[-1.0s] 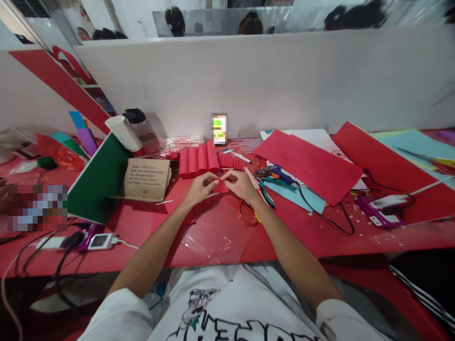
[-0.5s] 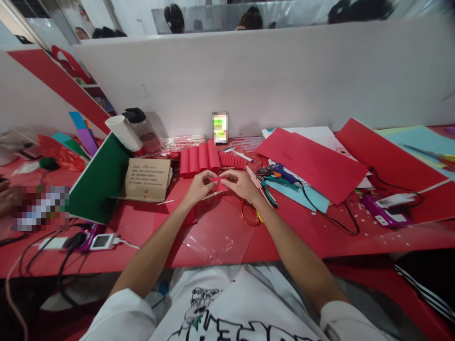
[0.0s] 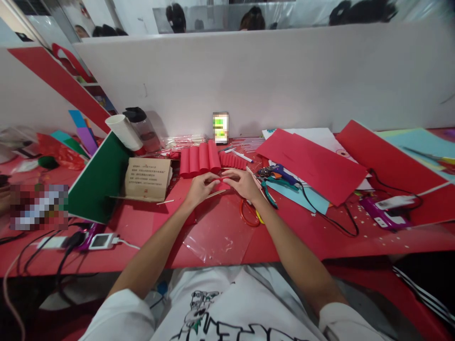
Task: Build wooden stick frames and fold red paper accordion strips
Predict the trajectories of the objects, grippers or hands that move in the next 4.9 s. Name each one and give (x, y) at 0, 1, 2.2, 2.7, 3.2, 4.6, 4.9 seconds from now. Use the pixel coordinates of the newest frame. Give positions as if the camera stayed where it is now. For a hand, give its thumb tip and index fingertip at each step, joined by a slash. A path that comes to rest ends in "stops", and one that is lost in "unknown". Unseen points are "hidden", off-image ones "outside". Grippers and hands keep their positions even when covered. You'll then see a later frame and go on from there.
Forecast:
right hand: (224, 179)/(221, 176) (224, 180)/(222, 180) (225, 179)/(222, 179) (224, 180)/(220, 181) (222, 182)/(220, 183) (228, 178)/(227, 179) (230, 179)/(229, 179)

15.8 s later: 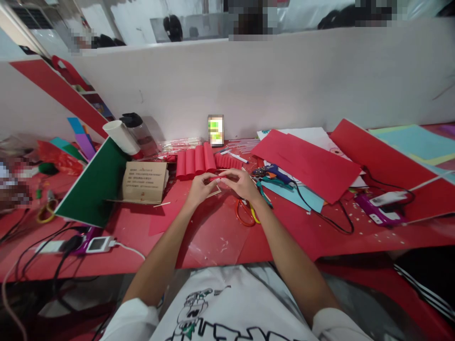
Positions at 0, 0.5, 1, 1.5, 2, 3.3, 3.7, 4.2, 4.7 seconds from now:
red paper accordion strip: (219, 178) (220, 177) (221, 178) (222, 185) (224, 185) (220, 171) (202, 167) (224, 182) (224, 184)
left hand: (220, 180)/(221, 178) (219, 178)/(220, 174) (221, 179)/(221, 177) (223, 183)/(221, 187) (223, 184)/(220, 190) (207, 171)/(203, 171) (195, 165)/(192, 167) (210, 174)/(210, 175) (216, 181)/(214, 178)
right hand: (221, 179)/(219, 176) (223, 176)/(221, 174) (224, 177)/(222, 174) (224, 181)/(222, 179) (224, 181)/(223, 179) (236, 170)/(236, 164) (243, 166)/(243, 162) (224, 179)/(223, 179) (227, 182)/(222, 179)

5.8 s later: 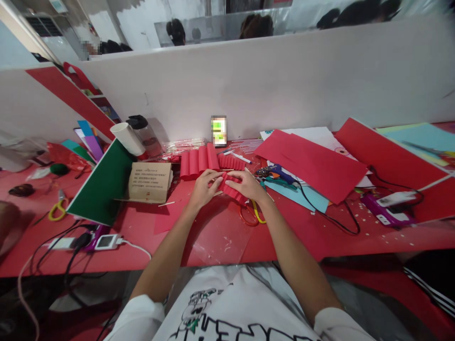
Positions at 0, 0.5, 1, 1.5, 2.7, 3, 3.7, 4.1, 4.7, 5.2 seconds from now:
left hand: (223, 179)/(226, 174) (220, 179)/(220, 179) (219, 182)/(215, 177) (220, 183)/(221, 175) (224, 178)/(225, 173) (223, 177)/(224, 173) (221, 177)/(222, 174) (223, 179)/(224, 177) (219, 174)/(217, 172) (223, 178)/(222, 174)
right hand: (226, 181)/(221, 178) (229, 180)/(223, 177) (231, 182)/(224, 179) (231, 183)/(225, 179) (225, 178)/(225, 177) (225, 177)/(225, 175) (226, 176)/(227, 174) (226, 176)/(225, 178) (231, 172)/(232, 172) (228, 177)/(226, 172)

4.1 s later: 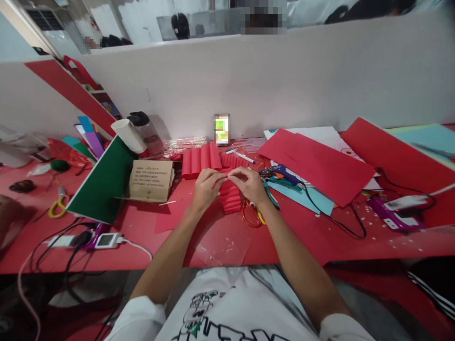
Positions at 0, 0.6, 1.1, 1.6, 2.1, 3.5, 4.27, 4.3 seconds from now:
left hand: (226, 178)/(227, 177) (222, 174)/(220, 172) (227, 178)/(225, 173) (224, 175)/(220, 173) (223, 176)/(221, 171) (227, 180)/(227, 177) stops
right hand: (229, 176)/(229, 178) (234, 171)/(236, 172) (231, 176)/(229, 172) (231, 177)/(229, 173) (231, 181)/(233, 172) (232, 177)/(229, 173) (231, 179)/(227, 176) (230, 180)/(226, 176)

